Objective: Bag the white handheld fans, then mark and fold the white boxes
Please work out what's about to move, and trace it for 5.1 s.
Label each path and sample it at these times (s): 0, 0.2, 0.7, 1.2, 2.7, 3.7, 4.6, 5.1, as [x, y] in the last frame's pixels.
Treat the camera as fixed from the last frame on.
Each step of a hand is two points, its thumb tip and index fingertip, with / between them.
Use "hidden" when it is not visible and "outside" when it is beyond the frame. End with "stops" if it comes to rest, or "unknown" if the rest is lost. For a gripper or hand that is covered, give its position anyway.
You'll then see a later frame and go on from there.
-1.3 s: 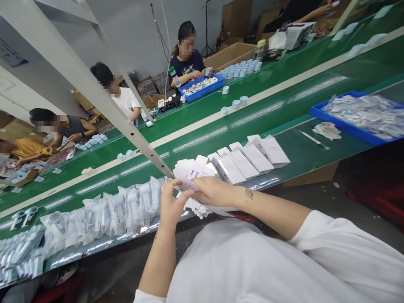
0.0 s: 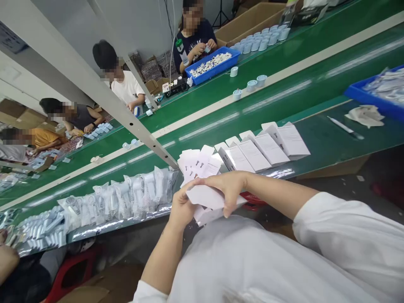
white folding carton: [207, 198] [189, 193] [198, 201] [193, 199] [260, 172] [333, 122] [300, 137] [300, 137]
left hand: [204, 197]/[199, 182] [181, 185]/[173, 176] [181, 188]/[177, 176] [183, 198]/[179, 185] [273, 170]/[255, 131] [341, 130]/[372, 129] [193, 191]/[188, 185] [165, 189]/[161, 188]
right hand: [227, 220]/[193, 194] [206, 214]/[186, 187] [199, 213]/[189, 199] [190, 217]/[186, 185] [273, 184]/[290, 144] [384, 118]/[374, 114] [281, 135]/[279, 139] [181, 195]/[182, 194]

